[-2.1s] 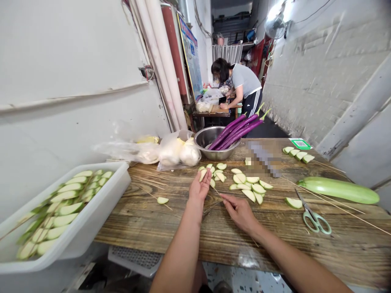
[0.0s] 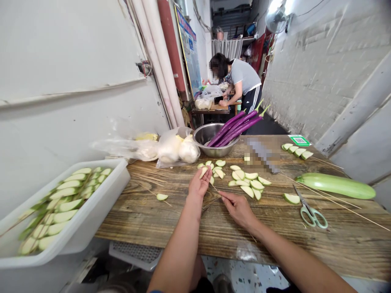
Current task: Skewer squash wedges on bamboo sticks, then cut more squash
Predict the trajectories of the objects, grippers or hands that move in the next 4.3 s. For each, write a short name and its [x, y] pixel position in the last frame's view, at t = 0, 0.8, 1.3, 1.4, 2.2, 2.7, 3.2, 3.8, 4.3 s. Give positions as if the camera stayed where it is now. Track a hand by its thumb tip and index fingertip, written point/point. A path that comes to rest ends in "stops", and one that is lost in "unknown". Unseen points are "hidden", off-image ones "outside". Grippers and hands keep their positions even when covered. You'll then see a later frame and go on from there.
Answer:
bamboo skewer: [218, 191] [218, 191] [218, 191] [218, 192] [238, 222] stops
pale green squash wedge: [203, 172] [204, 172] [206, 172] [206, 171] [222, 177] [224, 178] [225, 179] [227, 180] [228, 181]
left hand: [202, 169]/[204, 167] [202, 169]/[203, 167] [204, 168]/[205, 167] [205, 169]/[205, 167] [222, 173]/[223, 173] [223, 175]/[224, 175] [225, 176]/[226, 176] [227, 177]/[229, 177] [228, 178]/[230, 177]
right hand: [223, 199]/[216, 193] [223, 198]/[216, 192] [224, 198]/[216, 193] [223, 199]/[216, 194] [226, 190]/[221, 195] [226, 190]/[220, 193] [227, 190]/[222, 194] stops

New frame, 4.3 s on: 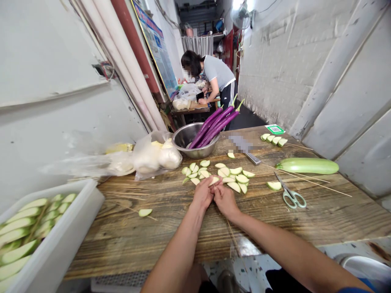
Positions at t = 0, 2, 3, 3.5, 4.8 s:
bamboo skewer: [227, 222] hidden [227, 214] [227, 214] [229, 209]
pale green squash wedge: [214, 181] [203, 176] [212, 179] [215, 180] [218, 176]
left hand: [213, 177]/[216, 177] [201, 173]/[205, 171] [210, 175]/[212, 174] [214, 176]/[216, 176] [194, 187]/[202, 179]

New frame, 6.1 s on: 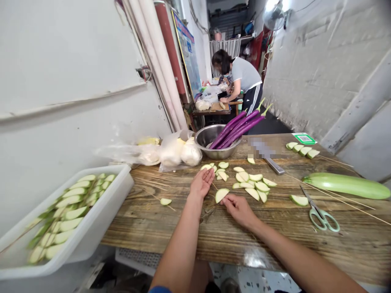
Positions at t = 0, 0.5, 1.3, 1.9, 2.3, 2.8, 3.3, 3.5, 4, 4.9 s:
pale green squash wedge: [206, 168] [207, 170] [206, 171] [207, 171] [208, 172] [211, 172] [212, 173] [213, 174] [217, 175] [215, 176]
left hand: [206, 170]/[206, 168] [206, 170]/[206, 169] [204, 170]/[204, 169] [205, 170]/[205, 169] [206, 170]/[206, 169] [209, 172]/[208, 170] [211, 172]/[211, 171] [212, 173]/[212, 172] stops

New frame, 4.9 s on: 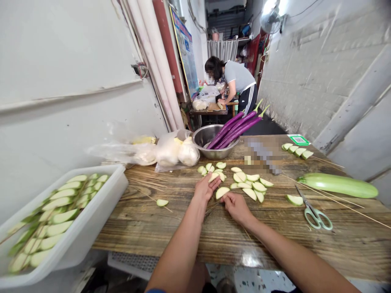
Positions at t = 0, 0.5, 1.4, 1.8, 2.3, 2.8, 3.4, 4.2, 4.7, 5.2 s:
bamboo skewer: [227, 200] [228, 199] [240, 194] [242, 194] [239, 191] [229, 196] [228, 196] [226, 201] stops
pale green squash wedge: [222, 192] [223, 191] [238, 179] [240, 178] [234, 180] [225, 187] [224, 189] [221, 193] stops
pale green squash wedge: [213, 177] [219, 178] [237, 172] [239, 172] [232, 173] [222, 180] [219, 182] [216, 187] stops
pale green squash wedge: hidden hidden hidden hidden [211, 167] [203, 169] [200, 167] [202, 169] stops
left hand: [212, 173]/[212, 173] [218, 175]/[218, 175] [212, 179]/[214, 171] [219, 181]/[223, 175] [212, 169]/[211, 166] [204, 170]/[204, 166] [200, 169]/[201, 167] stops
right hand: [224, 197]/[221, 204] [225, 196]/[222, 203] [238, 184]/[232, 188] [239, 181]/[234, 185] [235, 184]/[230, 188] [227, 192]/[224, 198] [226, 194]/[223, 200] [223, 198]/[221, 205] stops

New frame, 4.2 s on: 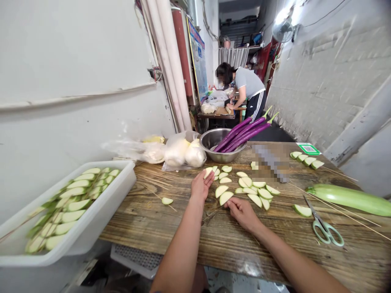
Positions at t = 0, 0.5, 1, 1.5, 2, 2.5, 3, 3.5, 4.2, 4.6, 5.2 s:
pale green squash wedge: [208, 172] [207, 172] [208, 172] [209, 173] [210, 173] [211, 174] [213, 175] stops
left hand: [206, 170]/[207, 170] [206, 171]/[207, 170] [207, 171]/[208, 170] [208, 171]/[209, 170] [208, 172]/[209, 171] [209, 173]/[210, 172] [212, 173]/[213, 172] stops

